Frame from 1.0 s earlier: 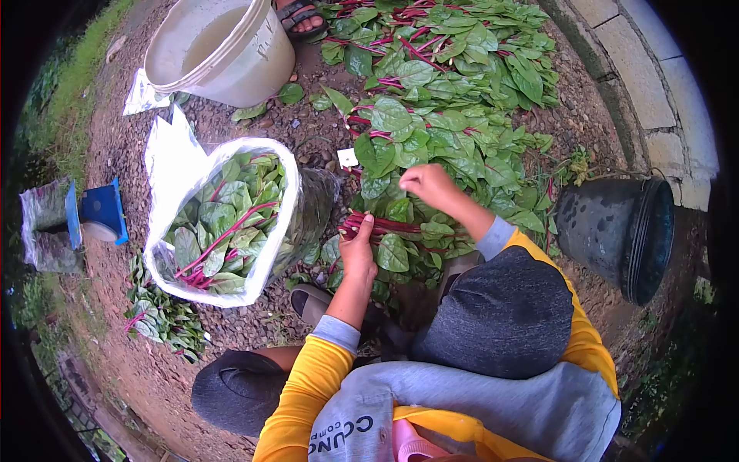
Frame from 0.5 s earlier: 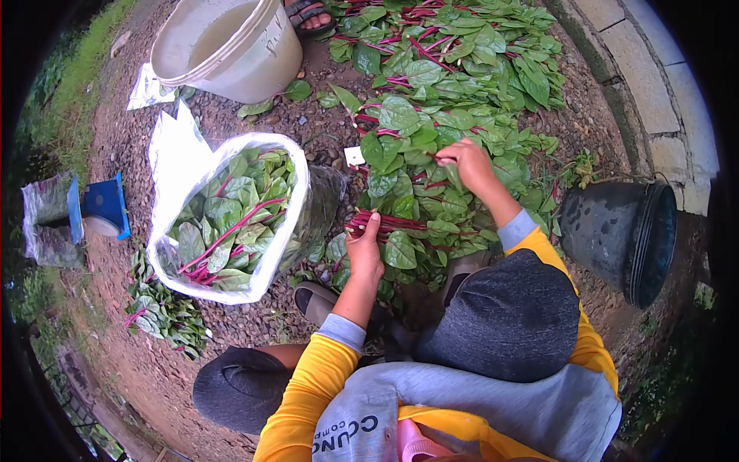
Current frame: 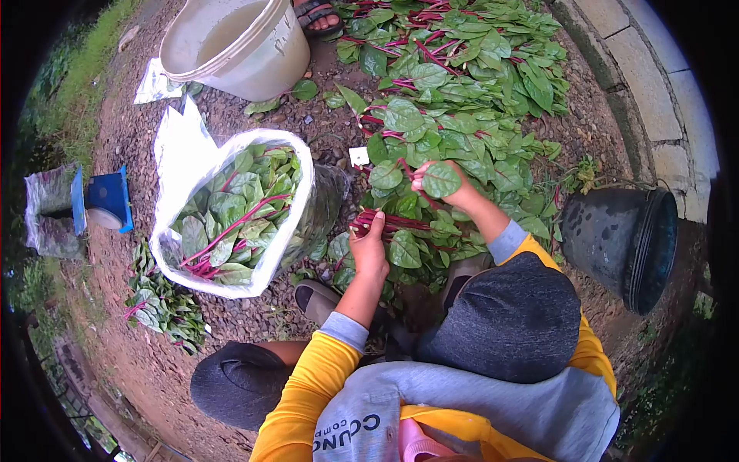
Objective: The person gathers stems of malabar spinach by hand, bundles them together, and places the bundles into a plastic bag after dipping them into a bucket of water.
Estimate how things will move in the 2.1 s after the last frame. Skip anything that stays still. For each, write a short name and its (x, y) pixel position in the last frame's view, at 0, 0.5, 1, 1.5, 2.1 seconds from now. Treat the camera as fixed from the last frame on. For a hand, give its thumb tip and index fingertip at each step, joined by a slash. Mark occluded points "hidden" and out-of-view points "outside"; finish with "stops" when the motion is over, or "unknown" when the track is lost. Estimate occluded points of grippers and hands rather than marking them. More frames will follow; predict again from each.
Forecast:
leafy malabar spinach stem: (432, 185) (405, 217) hidden hidden hidden
leafy malabar spinach stem: (446, 186) (446, 186) (446, 186) (448, 159) (410, 224)
right hand: (415, 186)/(414, 179) (387, 226)/(388, 221) (448, 186)/(450, 182) (458, 155)/(457, 151) (398, 214)/(397, 209)

